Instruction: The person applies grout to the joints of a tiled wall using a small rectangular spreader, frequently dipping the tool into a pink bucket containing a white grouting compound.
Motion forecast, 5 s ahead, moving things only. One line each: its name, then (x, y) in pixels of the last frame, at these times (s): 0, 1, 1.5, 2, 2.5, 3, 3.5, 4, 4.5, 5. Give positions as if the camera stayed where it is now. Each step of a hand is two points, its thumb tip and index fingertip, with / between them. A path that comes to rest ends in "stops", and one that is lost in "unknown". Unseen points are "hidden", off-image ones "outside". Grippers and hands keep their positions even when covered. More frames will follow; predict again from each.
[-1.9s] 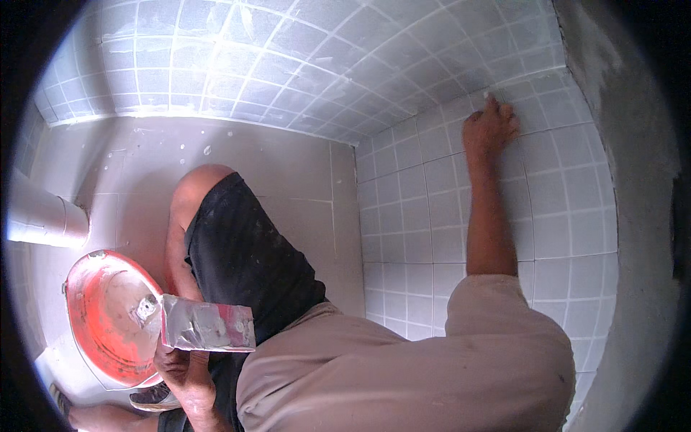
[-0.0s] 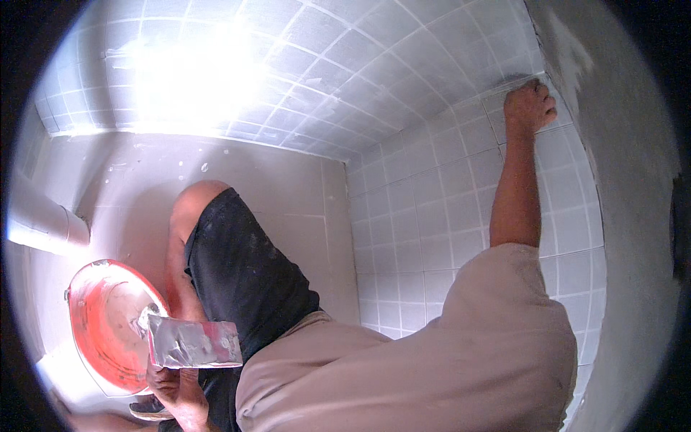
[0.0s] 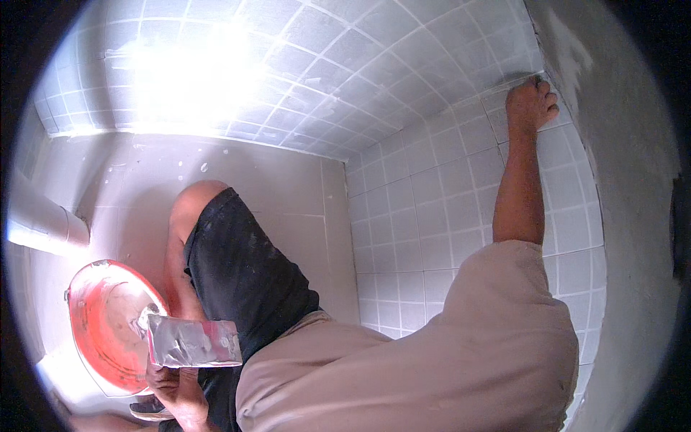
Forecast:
grout-covered rectangular spreader: (193, 342) (198, 316) (191, 323) (197, 327) (199, 325) (182, 318) (116, 384) (125, 402) (126, 405) (126, 400)
left hand: (189, 358)/(174, 343) (197, 338)/(181, 321) (193, 340)/(175, 319) (195, 349)/(180, 323) (198, 336)/(186, 318) (178, 337)/(167, 318) (115, 402)/(104, 388) (124, 411)/(114, 399) (128, 420)/(117, 409) (125, 414)/(114, 401)
right hand: (522, 89)/(532, 82) (286, 214)/(269, 192) (203, 316)/(170, 303) (196, 298)/(171, 311) (207, 301)/(182, 306) (245, 292)/(225, 289) (431, 135)/(457, 118) (432, 121)/(461, 106) (396, 140)/(412, 116) (424, 125)/(442, 116)

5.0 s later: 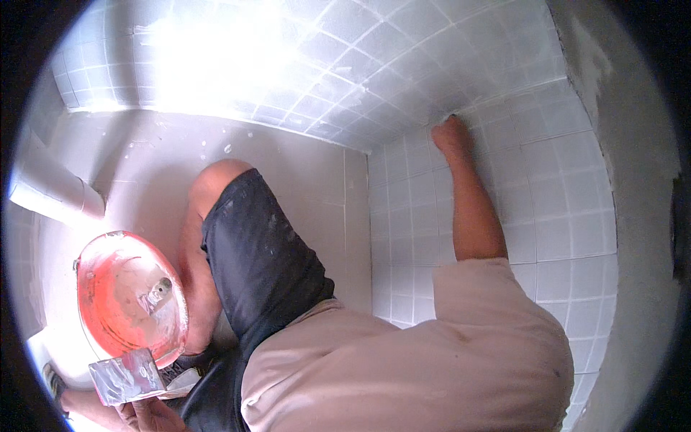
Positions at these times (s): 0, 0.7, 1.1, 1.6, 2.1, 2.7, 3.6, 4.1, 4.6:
grout-covered rectangular spreader: (127, 377) (127, 395) (138, 407) (134, 383) (144, 364) (148, 359) (141, 357) stops
small putty knife: (157, 294) (157, 294) (157, 294) (157, 294) (146, 268) (179, 307) (160, 305) hidden hidden
left hand: (125, 392)/(115, 378) (130, 407)/(120, 397) (144, 419)/(125, 404) (135, 396)/(122, 380) (146, 376)/(136, 360) (149, 369)/(141, 355) (144, 368)/(124, 346) (137, 367)/(121, 348) (144, 358)/(130, 341)
right hand: (450, 120)/(467, 113) (468, 112)/(477, 109) (393, 141)/(401, 138) (152, 293)/(137, 287) (146, 271)/(144, 263) (175, 306)/(179, 299) (186, 307)/(167, 299) (143, 341)/(119, 340) (155, 351)/(144, 344)

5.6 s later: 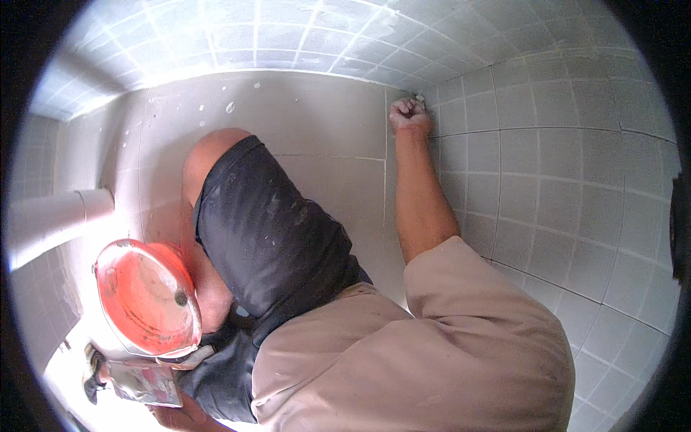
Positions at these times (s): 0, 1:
left hand: (159, 378)/(137, 376) (141, 393)/(122, 369)
right hand: (413, 101)/(413, 102) (438, 76)/(437, 77)

